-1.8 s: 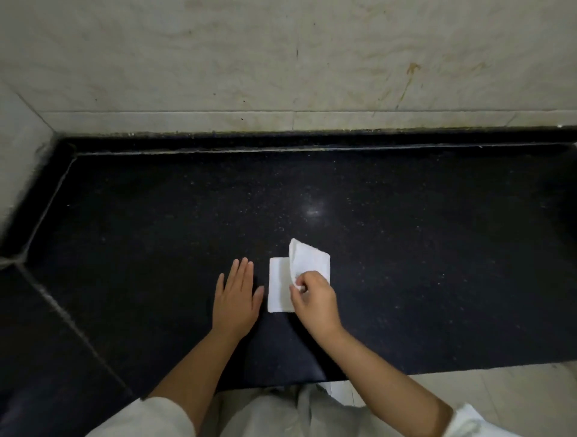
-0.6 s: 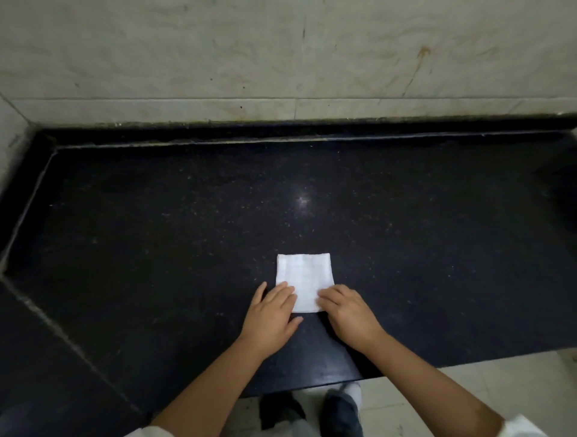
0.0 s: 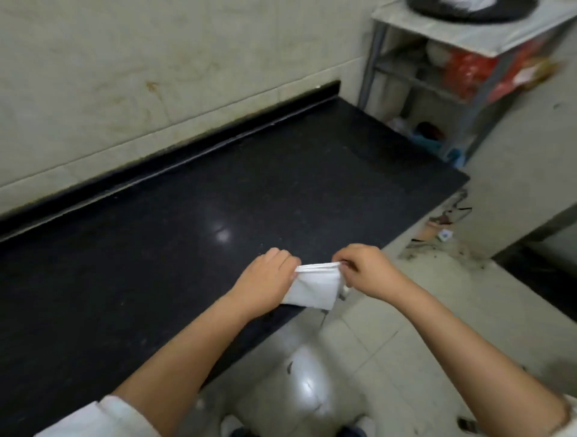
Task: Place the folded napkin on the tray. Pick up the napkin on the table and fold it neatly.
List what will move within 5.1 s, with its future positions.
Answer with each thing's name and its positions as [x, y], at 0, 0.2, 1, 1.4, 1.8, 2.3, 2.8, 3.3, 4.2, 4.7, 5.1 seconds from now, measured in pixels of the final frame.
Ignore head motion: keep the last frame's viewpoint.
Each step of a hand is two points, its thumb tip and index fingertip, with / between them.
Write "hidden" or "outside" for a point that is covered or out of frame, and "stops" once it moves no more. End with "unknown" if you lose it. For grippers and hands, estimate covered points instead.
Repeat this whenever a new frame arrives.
white cloth napkin: [314, 285] [458, 243] outside outside outside outside hidden hidden hidden hidden hidden
left hand: [293, 274]/[292, 272] [458, 227]/[431, 225] outside outside outside outside outside unknown
right hand: [339, 264]/[329, 259] [469, 246]/[460, 224] outside outside outside outside outside unknown

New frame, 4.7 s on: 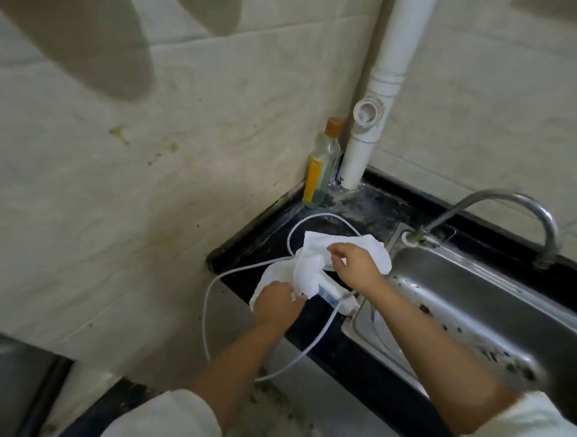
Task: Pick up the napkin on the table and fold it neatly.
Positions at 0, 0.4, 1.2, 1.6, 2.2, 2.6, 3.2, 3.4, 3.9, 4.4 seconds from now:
white cloth napkin: [292, 275] [289, 281] outside hidden hidden hidden hidden hidden hidden hidden
left hand: [303, 292]/[290, 299] [264, 270]/[264, 282] outside unknown
right hand: [335, 254]/[328, 245] [302, 251]/[301, 253] outside unknown

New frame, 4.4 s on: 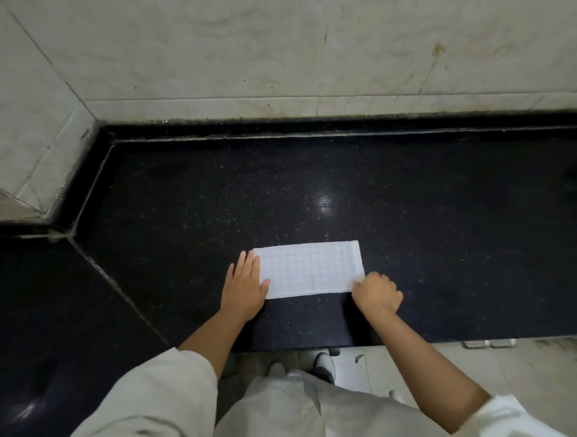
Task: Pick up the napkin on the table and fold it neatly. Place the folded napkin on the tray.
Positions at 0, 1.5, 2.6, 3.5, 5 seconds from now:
white cloth napkin: [308, 269] [275, 269] outside outside hidden
left hand: [266, 272]/[253, 246] [265, 303]/[266, 297] outside outside outside
right hand: [364, 280]/[373, 278] [298, 295]/[296, 303] outside outside outside

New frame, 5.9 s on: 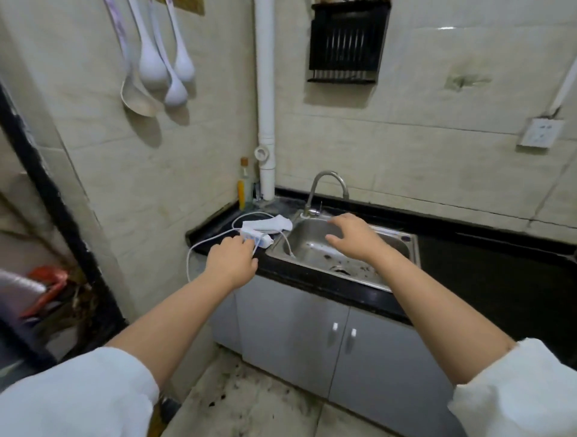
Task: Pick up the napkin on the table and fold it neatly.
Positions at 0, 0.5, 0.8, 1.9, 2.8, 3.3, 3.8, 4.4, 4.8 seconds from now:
white cloth napkin: [268, 224] [268, 224] [265, 221] [413, 233] outside outside outside outside outside
left hand: [255, 256]/[245, 247] [257, 220]/[253, 219] [259, 225]/[257, 225] [424, 213]/[424, 218] outside outside outside outside outside
right hand: [325, 237]/[327, 223] [298, 220]/[301, 223] [287, 221]/[293, 222] [436, 223]/[435, 228] outside outside outside outside outside

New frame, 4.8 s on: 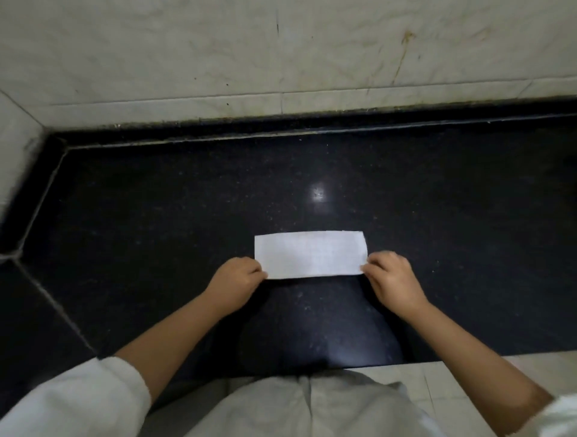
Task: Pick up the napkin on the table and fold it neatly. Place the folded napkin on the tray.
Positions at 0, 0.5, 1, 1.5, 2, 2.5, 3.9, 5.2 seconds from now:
white cloth napkin: [311, 255] [314, 261] [281, 246] [273, 261] [282, 265] [283, 256] outside outside
left hand: [254, 290]/[252, 289] [272, 257]/[264, 235] [233, 264]/[227, 246] [246, 270]/[252, 265] [259, 235]/[257, 236] [258, 240]/[258, 226] outside outside
right hand: [371, 279]/[367, 271] [361, 271]/[373, 274] [260, 280]/[265, 276] [288, 286]/[282, 280] [297, 233]/[291, 237] [305, 233]/[302, 228] outside outside

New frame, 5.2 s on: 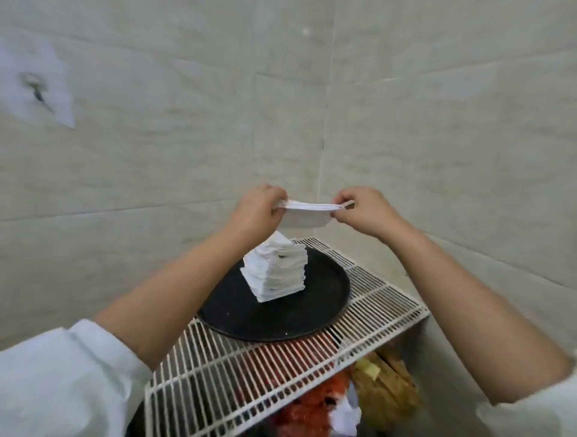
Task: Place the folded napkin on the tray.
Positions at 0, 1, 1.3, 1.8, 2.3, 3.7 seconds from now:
white cloth napkin: [308, 214] [271, 236] [270, 241] [275, 240] [275, 240] [269, 243]
left hand: [281, 202]/[283, 195] [265, 233]/[258, 244] [256, 249]/[263, 251] [282, 269]/[257, 236] [272, 271]/[262, 247] [259, 235]/[252, 255]
right hand: [335, 214]/[326, 215] [289, 240]/[282, 248] [290, 244]/[282, 254] [291, 246]/[290, 251] [294, 248]/[301, 251] [291, 241]/[289, 249]

